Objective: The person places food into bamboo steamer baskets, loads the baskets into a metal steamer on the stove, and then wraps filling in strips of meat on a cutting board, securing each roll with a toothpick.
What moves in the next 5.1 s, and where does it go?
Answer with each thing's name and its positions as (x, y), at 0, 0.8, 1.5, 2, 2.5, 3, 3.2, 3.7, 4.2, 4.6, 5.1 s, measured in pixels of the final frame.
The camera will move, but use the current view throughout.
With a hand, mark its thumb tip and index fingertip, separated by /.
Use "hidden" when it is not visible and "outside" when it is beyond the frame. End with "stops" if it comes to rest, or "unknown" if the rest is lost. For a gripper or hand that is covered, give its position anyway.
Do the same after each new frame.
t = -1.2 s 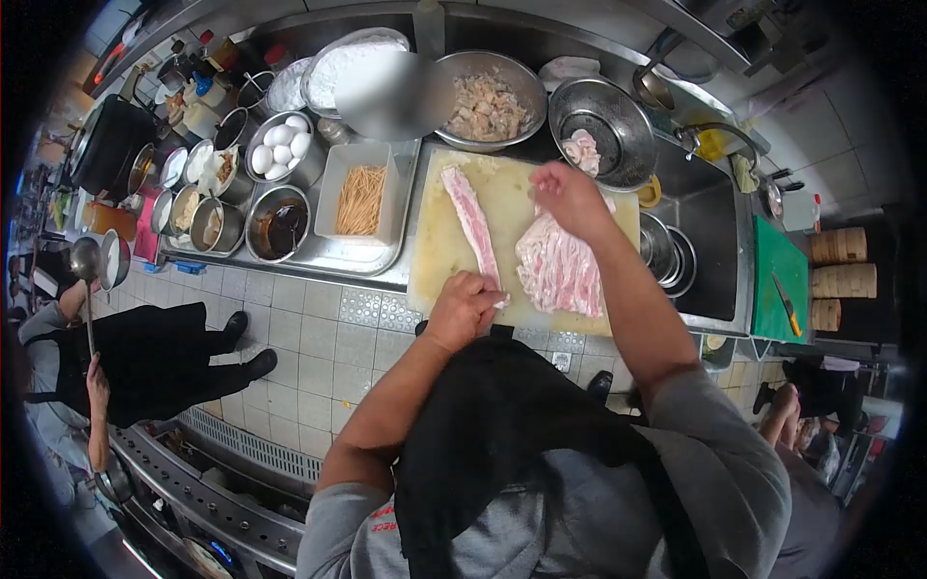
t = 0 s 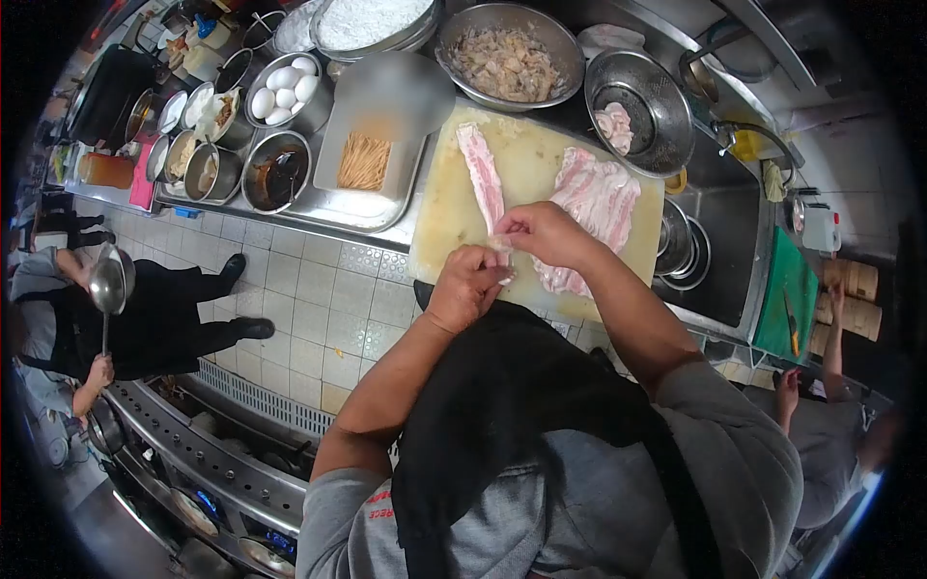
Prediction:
strip of raw pork belly: (485, 188) (488, 188) (488, 188) (485, 180) (486, 168) (481, 155) (480, 158) (485, 181) (485, 157) (483, 165) (439, 249)
left hand: (497, 286)/(510, 274) (499, 241)/(501, 227) (496, 247)/(497, 225) (494, 227)/(488, 205) (485, 196)/(480, 173) (478, 172)/(471, 149) (478, 171)/(471, 151) (488, 197)/(480, 169) (479, 176)/(481, 149) (481, 171)/(468, 156) (445, 253)/(445, 234)
right hand: (507, 236)/(505, 229) (519, 265)/(514, 254) (511, 250)/(509, 230) (508, 223)/(503, 205) (505, 193)/(497, 173) (494, 170)/(485, 147) (494, 173)/(485, 148) (499, 194)/(490, 173) (494, 159)/(488, 142) (411, 121)/(401, 109) (364, 154)/(364, 152)

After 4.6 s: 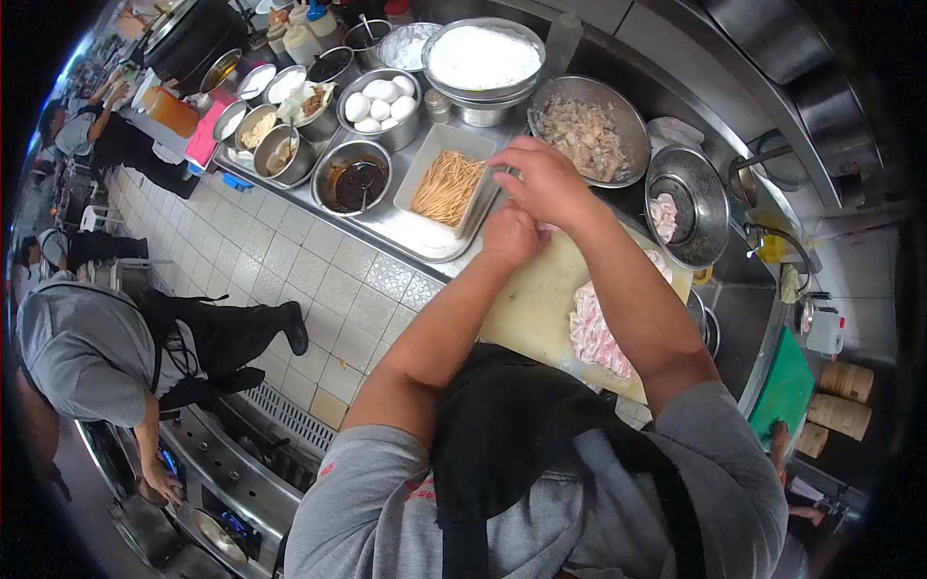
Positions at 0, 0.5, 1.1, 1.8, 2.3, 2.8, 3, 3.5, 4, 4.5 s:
strip of raw pork belly: (546, 227) (499, 293) (456, 261) (491, 253) (499, 256) (498, 244) (507, 246) (541, 239) (686, 232) (687, 235)
wooden toothpick: hidden hidden (475, 178) (520, 262) (518, 255) (521, 252) (520, 255) hidden hidden hidden
left hand: (544, 233)/(535, 216) (502, 300)/(503, 282) (434, 263)/(453, 259) (475, 255)/(495, 245) (485, 255)/(504, 249) (490, 247)/(498, 231) (497, 250)/(505, 229) (531, 257)/(521, 221) (529, 295)/(525, 262) (549, 303)/(551, 277)
right hand: (504, 175)/(498, 160) (445, 188)/(442, 186) (477, 193)/(478, 178) (531, 264)/(534, 258) (527, 264)/(530, 257) (534, 261)/(535, 256) (530, 260)/(532, 256) (569, 245)/(570, 243) (704, 230)/(703, 228) (671, 285)/(671, 274)

